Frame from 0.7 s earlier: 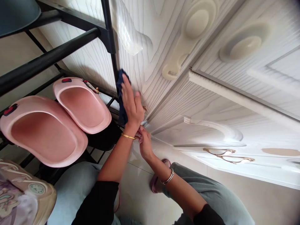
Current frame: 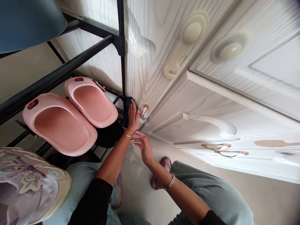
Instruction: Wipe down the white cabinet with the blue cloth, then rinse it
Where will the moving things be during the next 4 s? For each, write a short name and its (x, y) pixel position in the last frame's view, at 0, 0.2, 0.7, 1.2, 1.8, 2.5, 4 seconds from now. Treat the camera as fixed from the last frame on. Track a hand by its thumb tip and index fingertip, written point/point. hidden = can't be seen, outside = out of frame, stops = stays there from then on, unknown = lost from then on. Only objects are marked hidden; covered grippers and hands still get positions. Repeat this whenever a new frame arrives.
dark blue cloth: (127, 108) (130, 83) (131, 109) (136, 116) (140, 94) (137, 97) (130, 106)
left hand: (139, 109)/(133, 97) (145, 95)/(139, 78) (141, 112)/(139, 102) (135, 122)/(136, 113) (138, 103)/(143, 91) (139, 106)/(141, 95) (129, 108)/(120, 90)
right hand: (141, 134)/(135, 132) (139, 134)/(133, 132) (137, 124)/(133, 122) (135, 117)/(132, 119) (141, 129)/(141, 128) (135, 129)/(136, 127) (142, 129)/(144, 130)

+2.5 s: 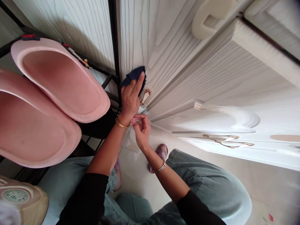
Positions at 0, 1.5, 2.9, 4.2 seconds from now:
dark blue cloth: (134, 79) (126, 92) (151, 116) (146, 104)
left hand: (137, 91)/(139, 77) (125, 94)/(110, 65) (141, 106)/(137, 102) (148, 101)/(145, 102)
right hand: (133, 120)/(135, 118) (142, 121)/(144, 121) (167, 132)/(169, 132) (148, 106)/(149, 105)

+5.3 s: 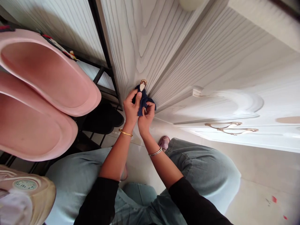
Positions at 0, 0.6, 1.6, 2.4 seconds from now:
dark blue cloth: (143, 100) (145, 102) (141, 107) (141, 108)
left hand: (142, 91)/(143, 95) (143, 82)/(143, 92) (139, 97)/(139, 95) (138, 98)/(137, 96)

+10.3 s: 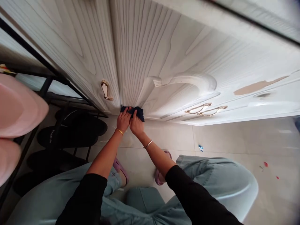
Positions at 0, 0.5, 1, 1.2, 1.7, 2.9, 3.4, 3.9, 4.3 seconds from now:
dark blue cloth: (134, 112) (139, 87) (152, 94) (158, 94) (175, 93) (158, 91) (161, 92) (165, 101) (177, 100)
left hand: (130, 115)/(132, 115) (140, 95)/(136, 85) (147, 100)/(147, 97) (152, 104)/(150, 99) (160, 106)/(164, 102) (155, 102)/(151, 94) (153, 103)/(152, 97) (148, 104)/(150, 97) (163, 102)/(162, 87)
right hand: (131, 118)/(134, 109) (133, 105)/(147, 86) (149, 107)/(159, 88) (153, 104)/(159, 86) (178, 105)/(177, 86) (171, 100)/(158, 85) (184, 98)/(170, 97) (187, 107)/(180, 100) (189, 114)/(188, 96)

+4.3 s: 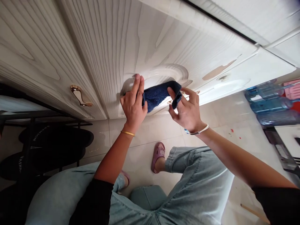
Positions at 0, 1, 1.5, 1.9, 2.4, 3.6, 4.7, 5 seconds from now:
dark blue cloth: (158, 94) (135, 89) (138, 84) (174, 69) (165, 72) (150, 112) (148, 99) (150, 99)
left hand: (147, 98)/(143, 84) (124, 94)/(118, 86) (128, 92)/(121, 80) (164, 85)/(168, 68) (155, 85)/(155, 70) (124, 110)/(134, 103) (139, 71)/(137, 75) (133, 73)/(130, 79)
right hand: (172, 105)/(168, 88) (142, 99)/(141, 74) (135, 97)/(132, 74) (160, 88)/(156, 70) (159, 88)/(154, 67) (162, 113)/(168, 102) (157, 100)/(159, 97) (160, 101)/(163, 97)

